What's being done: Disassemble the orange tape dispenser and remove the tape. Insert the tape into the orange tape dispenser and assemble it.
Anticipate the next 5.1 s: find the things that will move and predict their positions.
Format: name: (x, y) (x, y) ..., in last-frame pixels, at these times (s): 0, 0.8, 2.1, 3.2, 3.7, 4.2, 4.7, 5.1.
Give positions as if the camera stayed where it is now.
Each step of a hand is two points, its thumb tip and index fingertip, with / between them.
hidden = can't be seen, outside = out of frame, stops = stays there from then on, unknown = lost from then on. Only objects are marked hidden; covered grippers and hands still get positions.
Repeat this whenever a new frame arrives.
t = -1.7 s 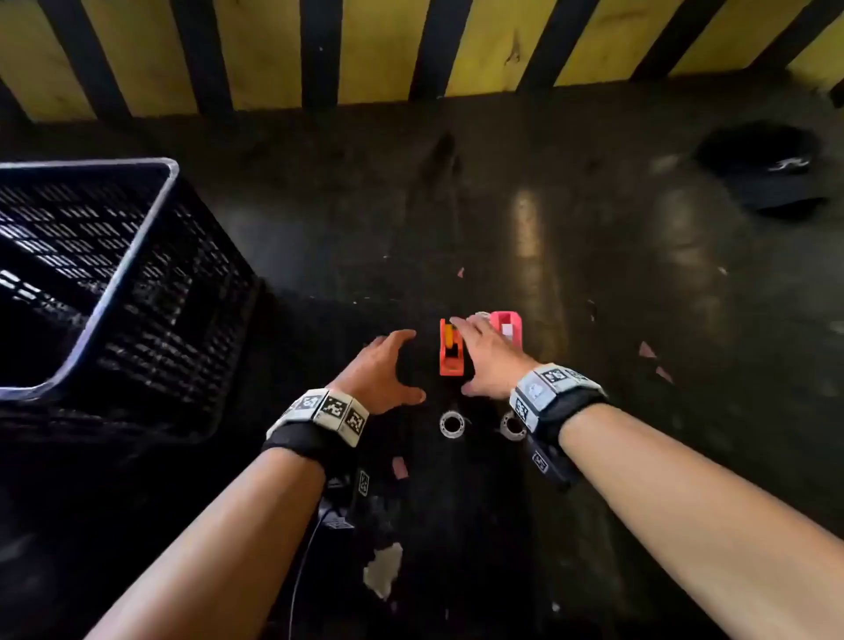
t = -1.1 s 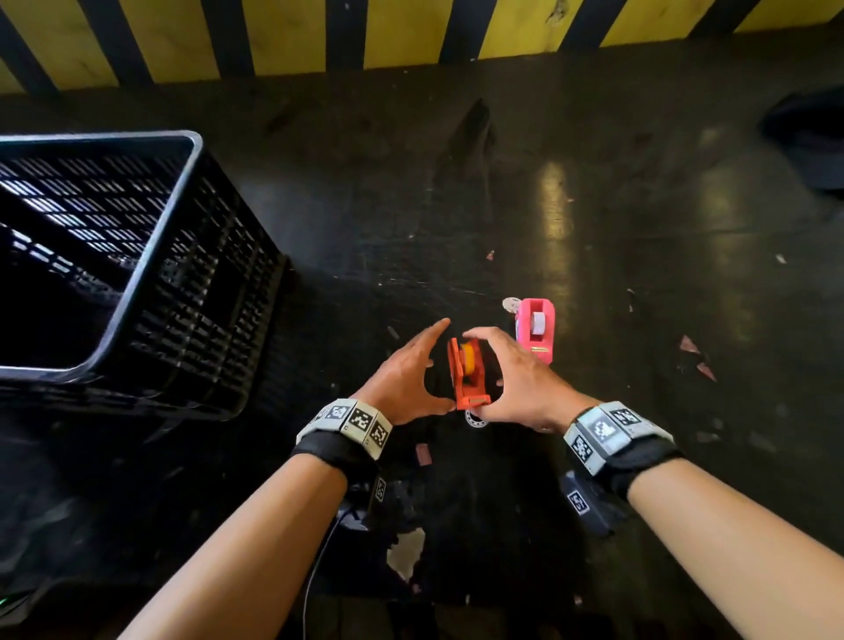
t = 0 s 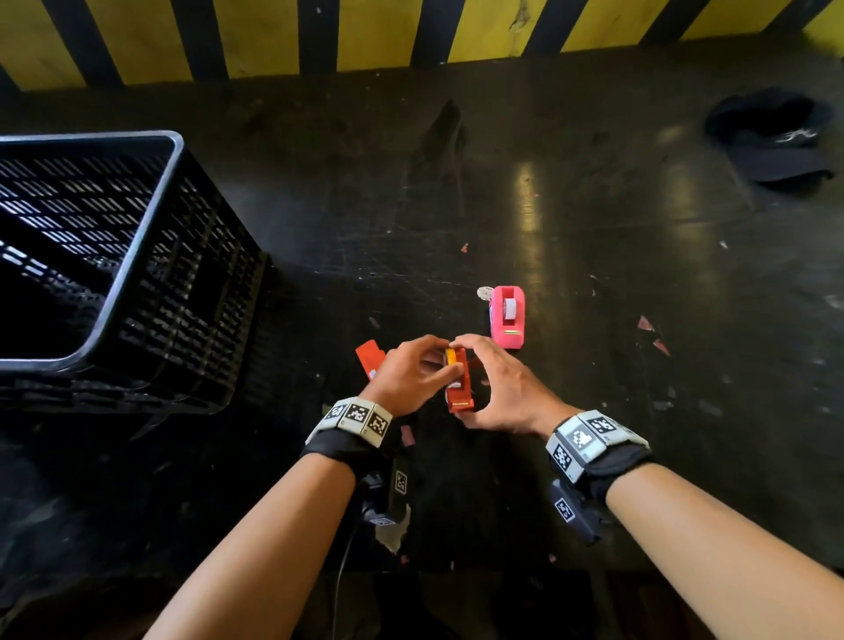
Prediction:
orange tape dispenser body: (460, 383) (502, 397) (479, 382) (457, 359) (465, 343) (477, 333) (479, 326) (480, 323)
orange dispenser side cover: (371, 358) (371, 358) (382, 363) (441, 360) (453, 347) (466, 339) (467, 329) (470, 324)
yellow tape roll: (451, 358) hidden (408, 407) stops
white tape roll: (457, 394) (457, 395) (474, 361) (452, 348) (463, 326) (477, 310) stops
left hand: (461, 368)/(455, 349) (465, 406)/(456, 380) (405, 382)/(382, 336) (449, 398)/(446, 329) (466, 321)/(462, 312) (476, 318)/(475, 319) (476, 355)/(484, 345) (485, 339)/(472, 292)
right hand: (457, 414)/(454, 340) (501, 433)/(504, 349) (475, 410)/(472, 348) (454, 396)/(456, 331) (467, 381)/(464, 305) (485, 359)/(476, 298) (486, 350)/(475, 294) (492, 351)/(478, 290)

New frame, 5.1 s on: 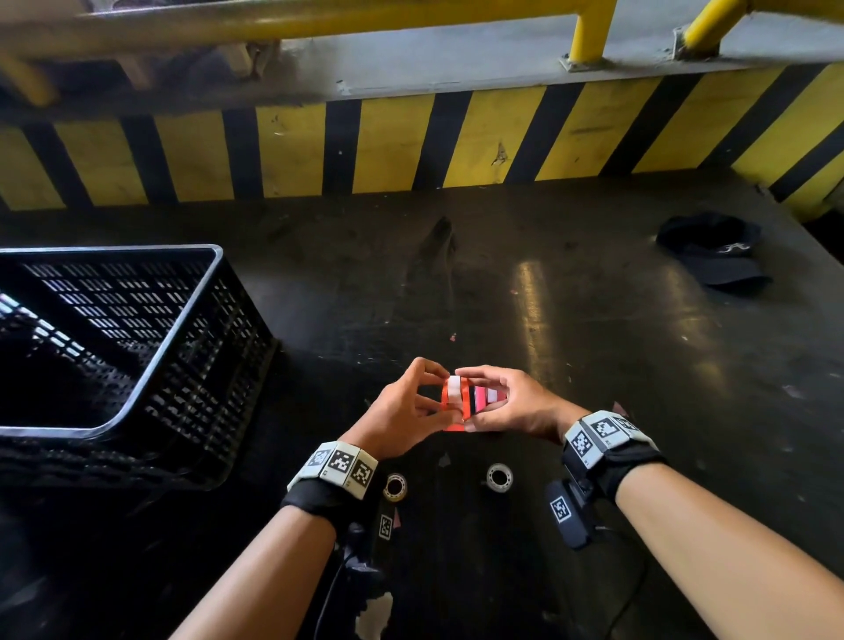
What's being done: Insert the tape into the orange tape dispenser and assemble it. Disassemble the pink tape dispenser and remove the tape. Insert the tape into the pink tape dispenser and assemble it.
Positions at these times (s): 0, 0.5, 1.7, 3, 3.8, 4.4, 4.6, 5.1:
white tape roll: (498, 478) (498, 478) (498, 478) (498, 478) (514, 457) (501, 449) (498, 447) (487, 420)
white tape roll: hidden hidden (486, 381) (455, 460) (453, 470) (451, 477) stops
small clear tape spindle: hidden hidden hidden (505, 421) (534, 455) (509, 448) (506, 446) hidden
left hand: (459, 418)/(448, 376) (452, 439)/(453, 367) (488, 396)/(487, 364) (461, 468)/(464, 445) (517, 459)/(514, 447) (503, 458)/(501, 432) (500, 455)/(500, 432) (490, 430)/(485, 406)
right hand: (465, 429)/(456, 374) (477, 419)/(456, 375) (488, 419)/(489, 355) (509, 423)/(515, 424) (542, 455)/(544, 455) (506, 449)/(506, 445) (506, 446)/(504, 444) (512, 434)/(508, 391)

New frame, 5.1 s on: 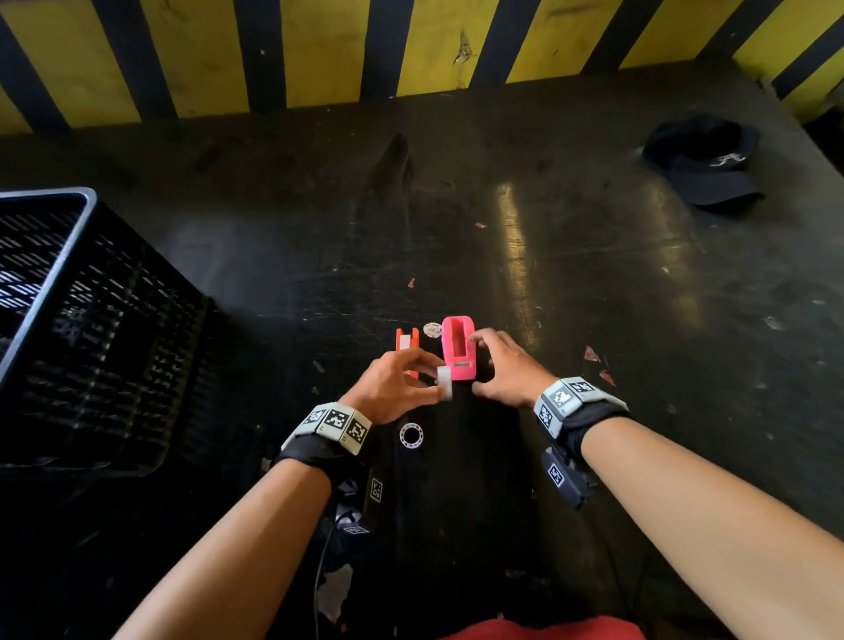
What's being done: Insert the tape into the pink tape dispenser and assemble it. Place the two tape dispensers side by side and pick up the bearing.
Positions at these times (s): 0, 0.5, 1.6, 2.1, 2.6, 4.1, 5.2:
pink tape dispenser: (459, 347) (459, 348) (439, 332) (445, 335) (440, 334) (450, 352) (444, 353)
white tape roll: (444, 383) (451, 336) (440, 322) (442, 323) (439, 320) (444, 343) (446, 345)
left hand: (447, 395)/(443, 367) (449, 347)/(450, 323) (438, 327)/(437, 309) (437, 336)/(440, 335) (434, 352)/(440, 346) (404, 372)/(401, 319) (349, 472)/(353, 438)
right hand: (475, 393)/(471, 344) (459, 386)/(458, 315) (438, 371)/(442, 308) (436, 367)/(446, 312) (438, 361)/(442, 309) (457, 387)/(458, 318) (410, 453)/(401, 430)

